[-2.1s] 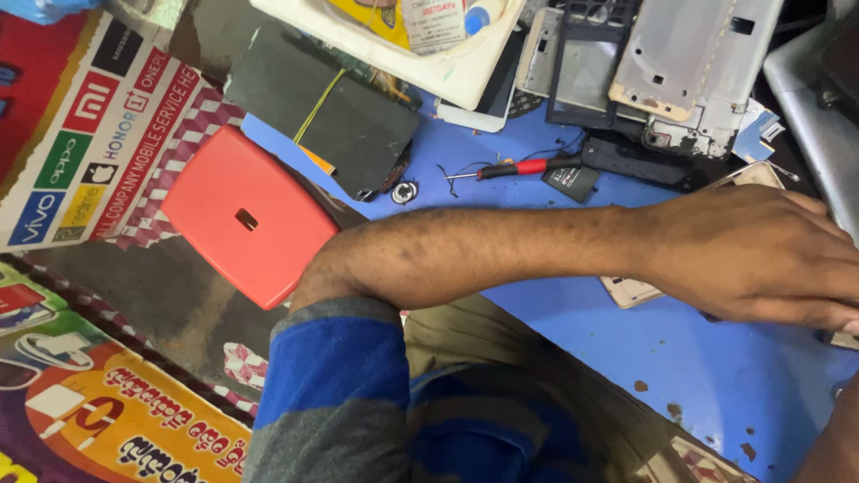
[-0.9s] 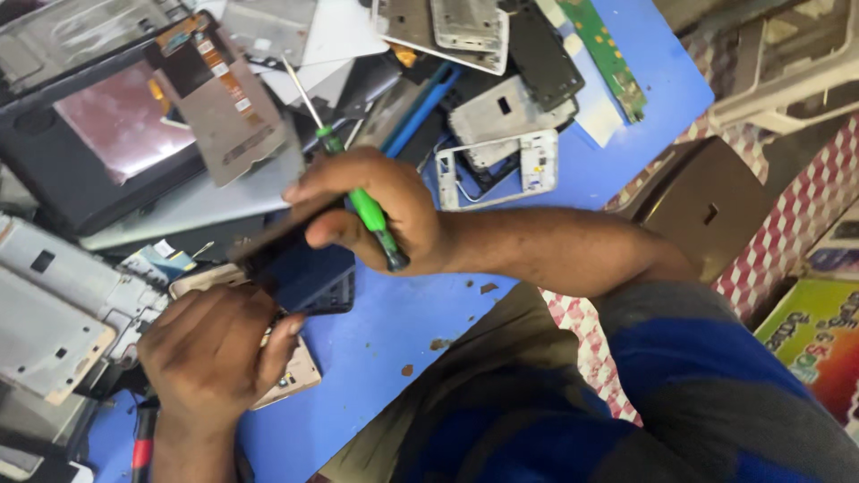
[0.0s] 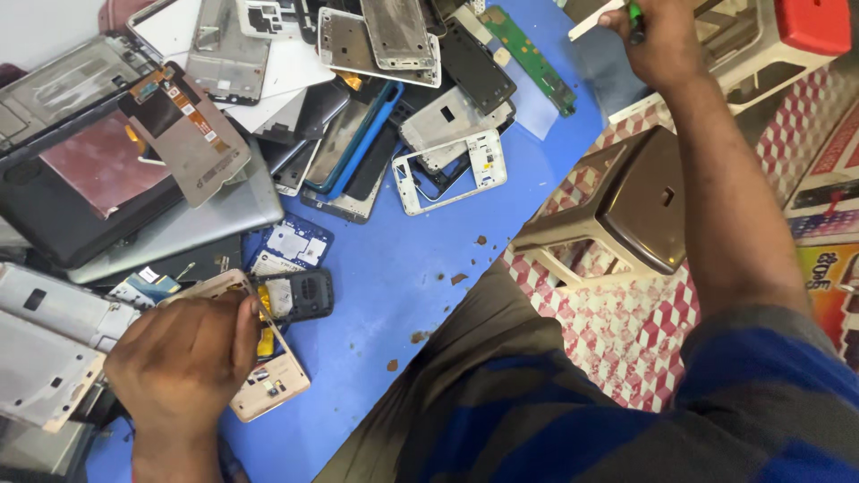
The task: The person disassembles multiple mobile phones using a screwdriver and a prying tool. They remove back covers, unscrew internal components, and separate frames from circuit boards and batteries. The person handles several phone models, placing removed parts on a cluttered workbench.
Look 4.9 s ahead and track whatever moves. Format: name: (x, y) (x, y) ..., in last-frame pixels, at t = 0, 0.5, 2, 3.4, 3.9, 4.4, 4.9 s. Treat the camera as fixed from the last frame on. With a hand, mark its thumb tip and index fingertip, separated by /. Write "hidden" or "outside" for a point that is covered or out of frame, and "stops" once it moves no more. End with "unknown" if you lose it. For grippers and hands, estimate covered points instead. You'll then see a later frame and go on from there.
green-handled screwdriver: (635, 16) (589, 25) (322, 124) (389, 28) (298, 105) (292, 124) (342, 58)
phone screen with gold bezel: (617, 64) (574, 65) (564, 80) stops
display panel with orange flex cable: (185, 134) (185, 134) (185, 134) (185, 134) (185, 134) (196, 149) (265, 102)
rose-gold phone frame: (242, 345) (244, 351) (238, 363) (226, 358) (239, 350) (243, 344) (231, 361)
grey metal phone midframe: (228, 56) (228, 56) (228, 56) (267, 18) (236, 84) stops
left hand: (246, 294)/(231, 313) (244, 295)/(228, 319) (251, 307)/(230, 331) (191, 296)/(182, 310) (201, 294)/(193, 321) (198, 293)/(198, 319) (214, 296)/(202, 323)
right hand: (609, 15)/(620, 15) (566, 27)/(570, 14) (296, 158)/(274, 125) outside (284, 137)/(271, 131) (273, 152)/(249, 140) (289, 51)/(302, 47)

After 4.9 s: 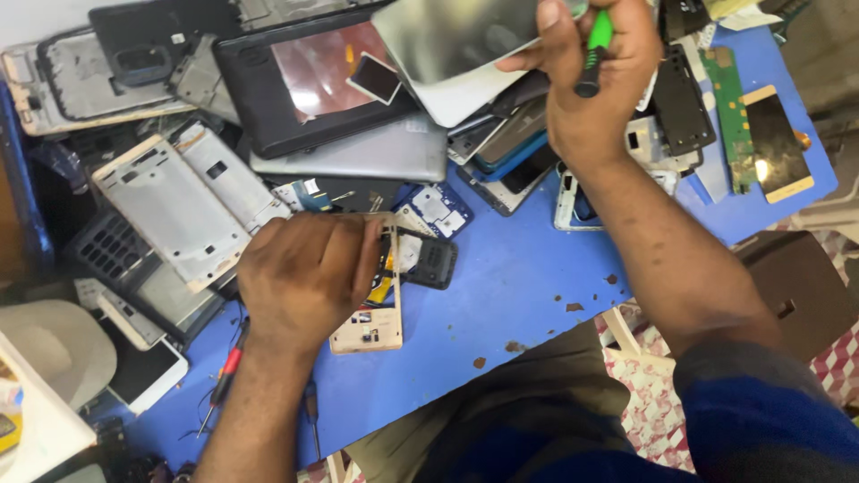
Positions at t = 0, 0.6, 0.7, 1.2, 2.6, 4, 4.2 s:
green-handled screwdriver: (599, 38) (533, 93) (550, 75) (525, 85) (519, 64) (677, 0) hidden
display panel with orange flex cable: (470, 51) (418, 126) (441, 113) (443, 101) (473, 55) (600, 61) (626, 64)
right hand: (553, 12)/(561, 12) (480, 154)/(469, 134) (517, 119)/(497, 105) (472, 125)/(484, 81) (492, 89)/(477, 61) outside/(604, 17) outside/(622, 22)

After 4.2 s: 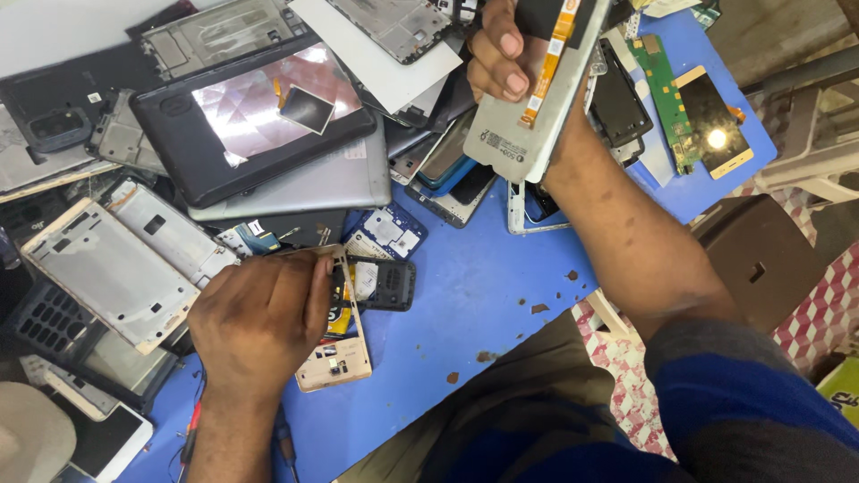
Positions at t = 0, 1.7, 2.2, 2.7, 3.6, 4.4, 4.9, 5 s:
green-handled screwdriver: hidden hidden (738, 87) (706, 106) (678, 73) (708, 68) (706, 111) (707, 114)
display panel with orange flex cable: (534, 83) hidden (758, 141) (695, 147) (711, 148) (705, 146) (692, 124) (698, 126)
rose-gold phone frame: (325, 319) (321, 323) (315, 333) (311, 328) (323, 316) (322, 321) (296, 300) (293, 297)
left hand: (319, 255)/(310, 271) (317, 255)/(294, 278) (316, 263)/(290, 282) (314, 257)/(291, 276) (312, 248)/(291, 268) (316, 256)/(296, 265) (277, 235)/(275, 236) (274, 236)/(273, 234)

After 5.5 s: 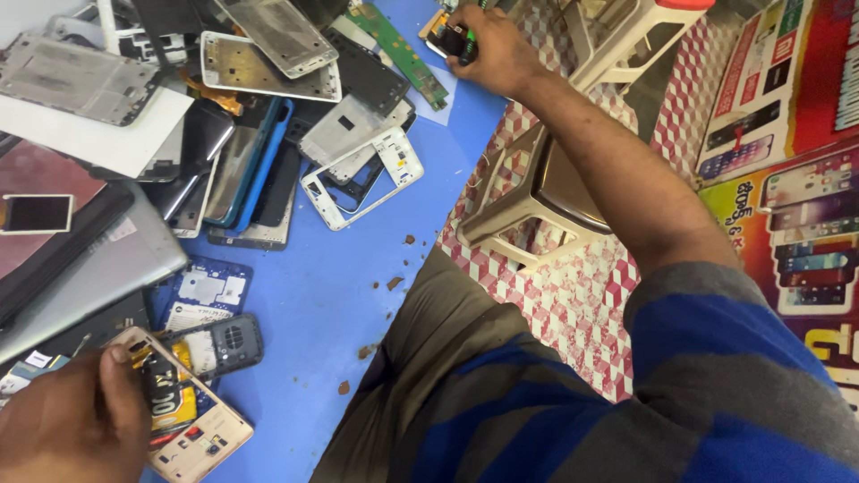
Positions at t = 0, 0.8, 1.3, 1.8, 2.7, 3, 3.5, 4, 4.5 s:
green-handled screwdriver: (468, 40) (485, 17) (520, 24) (120, 262) (152, 302) (154, 297) (159, 297) (167, 330) (172, 331)
display panel with orange flex cable: (463, 43) (483, 54) stops
rose-gold phone frame: (172, 405) (179, 409) (188, 406) (188, 401) (156, 385) (155, 387) (148, 390) (113, 427) (122, 434)
left hand: (118, 354)/(123, 352) (118, 372)/(113, 376) (135, 351)/(128, 381) (128, 356)/(122, 381) (131, 374)/(118, 367) (128, 370)/(118, 365) (117, 363)/(111, 390) (131, 387)/(108, 407) (129, 391)/(95, 407)
right hand: (451, 61)/(456, 22) (451, 28)/(461, 13) (424, 27)/(406, 47) (123, 302)/(106, 283) (166, 336)/(129, 319) (163, 332)/(137, 314) (161, 332)/(140, 311) (160, 357)/(128, 346) (161, 364)/(134, 357)

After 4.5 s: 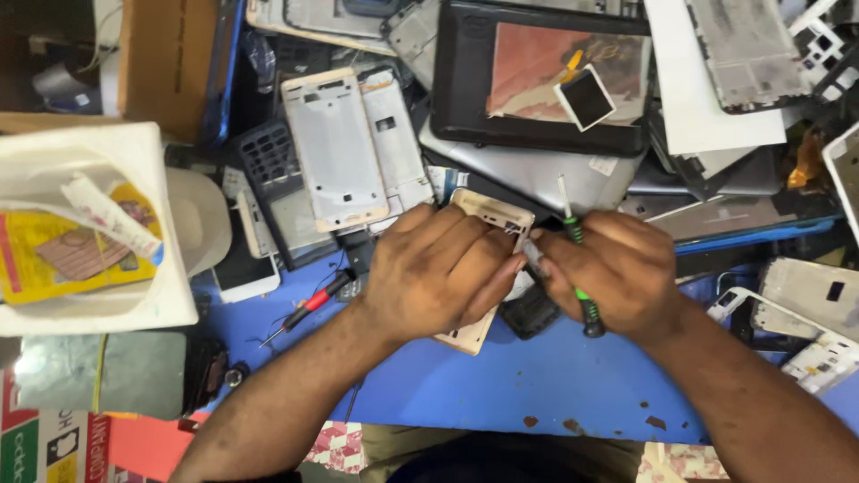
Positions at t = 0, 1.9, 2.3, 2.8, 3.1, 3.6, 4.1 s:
green-handled screwdriver: (578, 255) (551, 218) (564, 229) (572, 229) (580, 236) (584, 226) (609, 219)
rose-gold phone frame: (478, 271) (471, 224) (465, 260) (458, 255) (463, 263) (466, 258) (474, 264)
left hand: (515, 258)/(497, 245) (509, 199)/(506, 176) (478, 215)/(475, 195) (456, 204)/(446, 185) (478, 217)/(471, 197) (469, 205)/(465, 183) (494, 213)/(493, 197)
right hand: (537, 256)/(539, 237) (539, 247)/(531, 226) (548, 259)/(539, 236) (561, 260)/(553, 236) (564, 253)/(561, 230) (569, 255)/(568, 227) (588, 240)/(582, 206)

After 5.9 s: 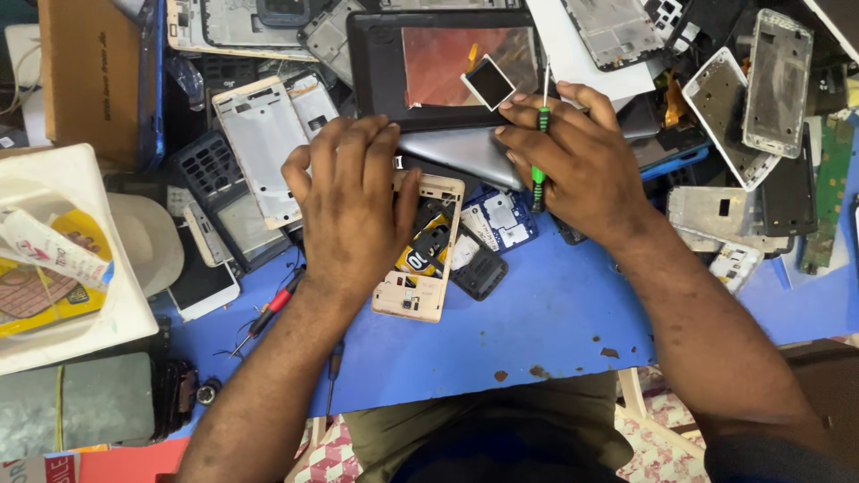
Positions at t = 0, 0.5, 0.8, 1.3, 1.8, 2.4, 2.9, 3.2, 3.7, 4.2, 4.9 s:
green-handled screwdriver: (541, 138) (556, 135) (563, 140) (562, 138) (585, 123) (691, 87) (721, 71) (711, 64) (682, 57) (667, 58) (742, 60)
black tablet with reflective foil patch: (450, 70) (452, 90) (453, 86) (445, 90) (448, 79) outside outside outside outside (562, 1) (557, 6)
small white-edged LCD screen: (489, 83) (494, 96) (497, 94) (487, 101) (501, 95) (599, 22) outside outside (604, 16) (596, 18) (593, 15)
rose-gold phone frame: (419, 247) (419, 247) (419, 247) (419, 247) (419, 247) (419, 247) (419, 247) (416, 249) (427, 250) (431, 254) (471, 252)
left hand: (414, 174)/(391, 130) (394, 169)/(399, 151) (395, 172)/(400, 151) (390, 175)/(395, 155) (381, 163)/(386, 149) (410, 170)/(394, 155) (426, 181)/(405, 140) (431, 185)/(409, 156) (435, 187)/(409, 147) (436, 188)/(412, 178) (447, 197)/(419, 196)
right hand: (509, 159)/(504, 136) (526, 143)/(518, 136) (526, 151)/(527, 144) (530, 156)/(526, 143) (527, 139)/(538, 119) (633, 65)/(642, 59) (660, 43)/(671, 36) (653, 46)/(660, 49) (625, 56)/(636, 57) (610, 65)/(622, 57) (714, 50)/(699, 54)

